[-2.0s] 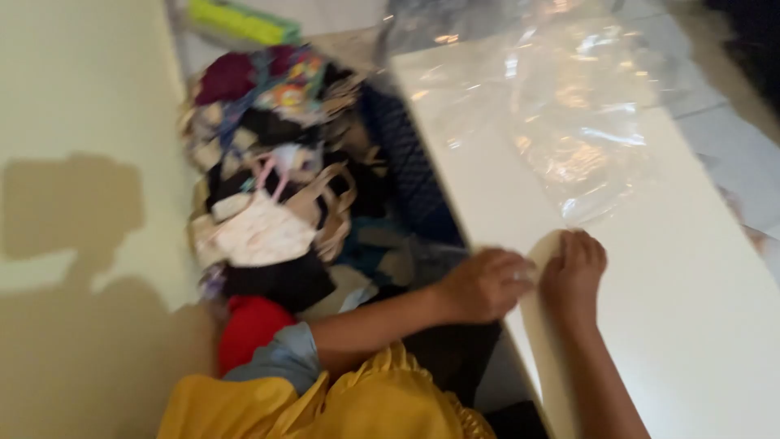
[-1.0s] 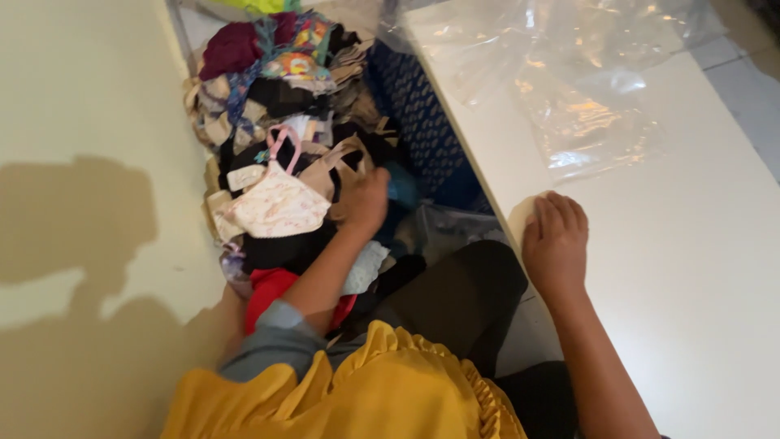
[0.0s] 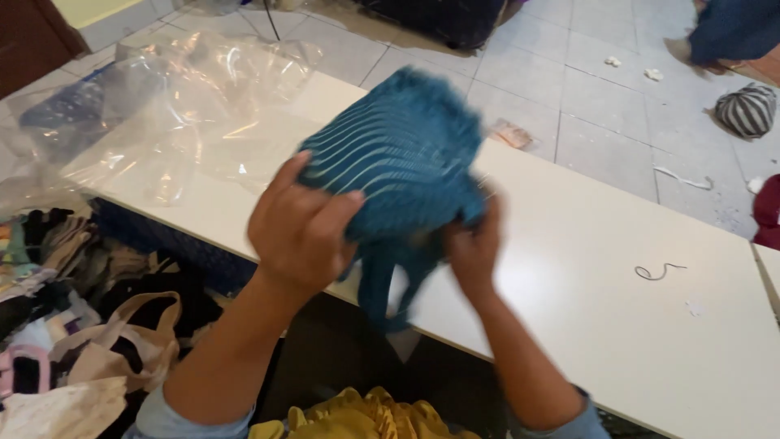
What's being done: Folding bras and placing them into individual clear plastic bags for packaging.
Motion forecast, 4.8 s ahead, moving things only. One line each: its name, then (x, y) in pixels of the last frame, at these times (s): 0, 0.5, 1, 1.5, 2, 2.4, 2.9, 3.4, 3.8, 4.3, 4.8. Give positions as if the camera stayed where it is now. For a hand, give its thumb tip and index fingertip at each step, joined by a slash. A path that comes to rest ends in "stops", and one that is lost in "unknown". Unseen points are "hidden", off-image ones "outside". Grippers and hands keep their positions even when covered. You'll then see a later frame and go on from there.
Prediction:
teal bra with wavy white stripes: (396, 171) (433, 237) (428, 245) (417, 248) (416, 253) (407, 254) (412, 257) (408, 258) (404, 269) (410, 225) (404, 232)
left hand: (356, 196)/(352, 194) (368, 281)/(382, 273) (383, 231)/(368, 212) (359, 210)/(352, 218) (338, 212)/(327, 216) (336, 226)/(309, 199) (334, 324)/(345, 293) (327, 324)/(346, 321) (329, 314)/(327, 306) (370, 240)/(366, 262) (341, 286)/(352, 237)
right hand: (450, 216)/(463, 184) (487, 286)/(479, 232) (467, 261)/(497, 234) (489, 230)/(488, 235) (492, 227)/(500, 222) (486, 238)/(493, 234) (467, 368)/(478, 288) (447, 384)/(439, 323) (489, 329)/(492, 330) (441, 258)/(440, 259) (421, 323)/(429, 277)

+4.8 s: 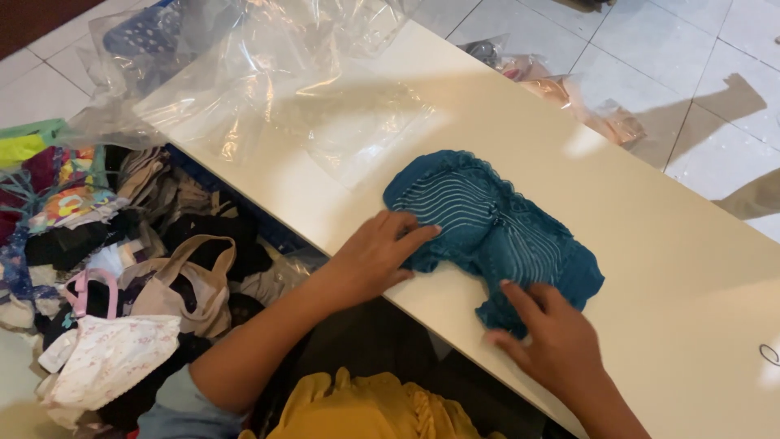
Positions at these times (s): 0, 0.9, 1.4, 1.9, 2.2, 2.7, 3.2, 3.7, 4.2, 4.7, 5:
teal bra with wavy white stripes: (492, 232) (500, 213) (499, 227) (507, 221) (507, 221) (507, 221) (507, 221) (499, 221) (492, 221) (479, 225) (477, 237)
clear plastic bag: (366, 122) (347, 126) (329, 145) (335, 149) (370, 168) (398, 179) (406, 191) (397, 181) (377, 166) (362, 164) (360, 173)
left hand: (408, 276)/(434, 228) (358, 181)/(355, 174) (354, 217)/(343, 212) (337, 217)/(336, 216) (379, 238)/(377, 232) (462, 267)/(457, 220) (392, 193)/(400, 185) (428, 222)/(429, 220) (414, 217)/(411, 208) stops
right hand: (487, 334)/(506, 285) (485, 268)/(496, 245) (416, 246)/(424, 224) (393, 245)/(395, 231) (419, 209)/(414, 210) (459, 230)/(462, 237) (460, 267)/(461, 286) (489, 196)/(530, 162) (486, 194)/(514, 164) (463, 209)/(487, 181) (456, 218)/(467, 198)

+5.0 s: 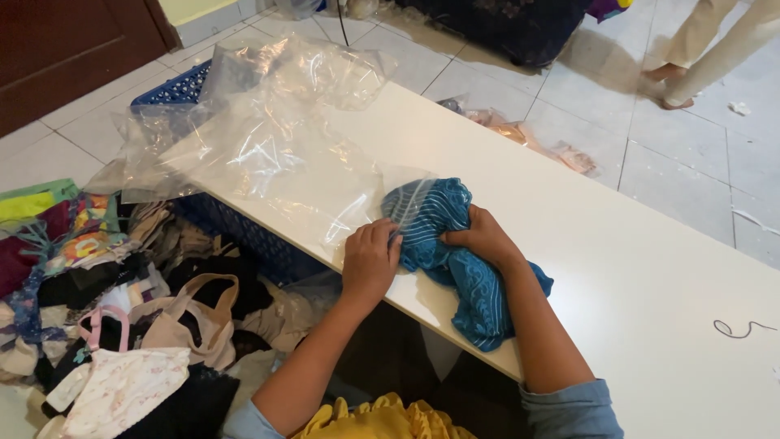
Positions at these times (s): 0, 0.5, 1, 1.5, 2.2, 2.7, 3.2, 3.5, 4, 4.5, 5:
teal bra with wavy white stripes: (458, 256) (501, 261) (478, 274) (480, 280) (481, 286) (472, 278) (469, 272) (469, 267) (459, 265) (476, 272) (469, 255)
clear plastic bag: (356, 198) (367, 200) (368, 181) (370, 183) (372, 188) (391, 175) (403, 169) (412, 169) (416, 198) (417, 195) (418, 206)
left hand: (401, 236)/(395, 228) (394, 241)/(401, 230) (402, 218)/(402, 213) (431, 223)/(432, 218) (453, 210)/(455, 203) (460, 239)/(467, 226) (464, 240)/(472, 228) (437, 234)/(440, 214) (423, 231)/(381, 224) (448, 250)/(413, 235) (448, 256)/(421, 238)
right hand: (438, 239)/(447, 224) (505, 246)/(513, 210) (477, 263)/(477, 231) (477, 265)/(475, 231) (466, 264)/(461, 231) (455, 252)/(463, 235) (468, 227)/(510, 212) (463, 225)/(482, 215) (484, 218)/(501, 216) (527, 257)/(545, 237) (491, 315)/(505, 263)

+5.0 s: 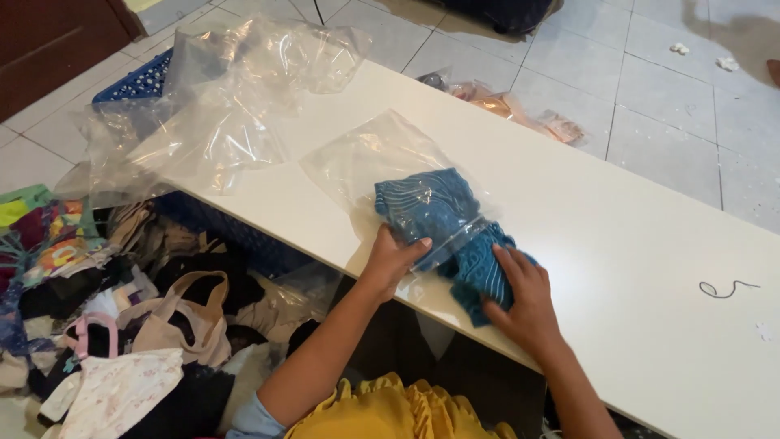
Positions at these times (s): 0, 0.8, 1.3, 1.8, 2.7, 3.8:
teal bra with wavy white stripes: (456, 239) (433, 228) (438, 225) (437, 223) (435, 209) (427, 203)
clear plastic bag: (400, 193) (379, 199) (373, 191) (385, 195) (408, 197) (415, 203)
left hand: (434, 242)/(407, 225) (431, 238)/(420, 228) (438, 240)/(428, 225) (459, 248)/(440, 228) (445, 250)/(446, 259) (439, 253)/(446, 260)
right hand: (482, 297)/(493, 245) (476, 262)/(477, 235) (513, 243)/(544, 239) (492, 243)/(496, 232) (457, 231)/(476, 218) (484, 241)/(502, 240)

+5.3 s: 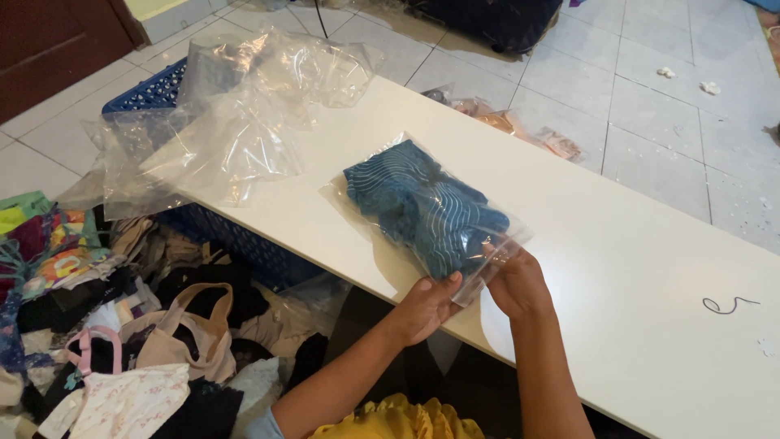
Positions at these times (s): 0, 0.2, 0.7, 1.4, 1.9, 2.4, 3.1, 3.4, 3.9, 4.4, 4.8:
teal bra with wavy white stripes: (427, 207) (428, 206) (426, 204) (427, 202) (435, 203) (444, 208) stops
left hand: (462, 268)/(472, 280) (465, 267)/(465, 289) (465, 274)/(468, 285) (463, 272)/(454, 279) (450, 275)/(452, 279) (423, 275)/(419, 284) (425, 278)/(395, 239) (436, 292)/(444, 277) (442, 281)/(437, 279) stops
right hand: (486, 245)/(489, 234) (482, 235)/(490, 231) (484, 252)/(500, 231) (464, 260)/(479, 266) (479, 286)/(497, 266) (485, 278)/(482, 272) (478, 287)/(477, 275) (478, 290)/(479, 281) (497, 286)/(495, 284) stops

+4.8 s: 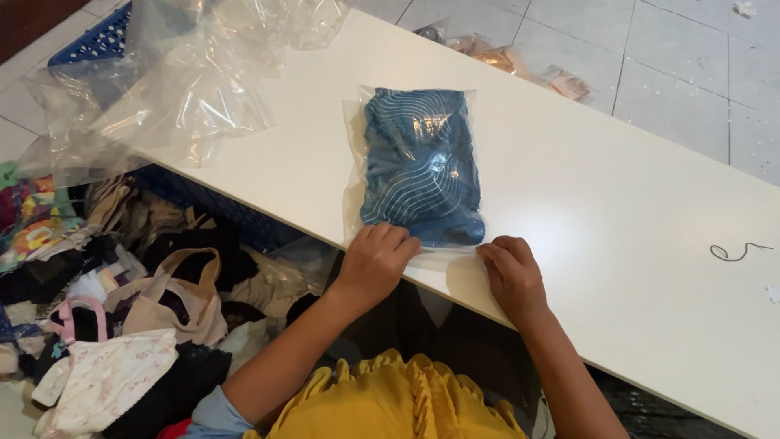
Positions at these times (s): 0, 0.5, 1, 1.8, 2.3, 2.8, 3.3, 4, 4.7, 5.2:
teal bra with wavy white stripes: (422, 168) (419, 167) (413, 163) (417, 163) (420, 162) (424, 164) (428, 165) (433, 166) (437, 171) (438, 171)
clear plastic bag: (419, 173) (415, 173) (410, 170) (415, 170) (418, 169) (422, 171) (426, 172) (430, 171) (435, 177) (436, 177)
left hand: (421, 241)/(414, 243) (438, 260)/(436, 242) (459, 253)/(454, 243) (459, 257)/(455, 249) (461, 258)/(455, 251) (449, 246)/(444, 247) (459, 244)/(450, 254) (454, 240)/(448, 254) (457, 240)/(454, 245) (457, 244)/(454, 246)

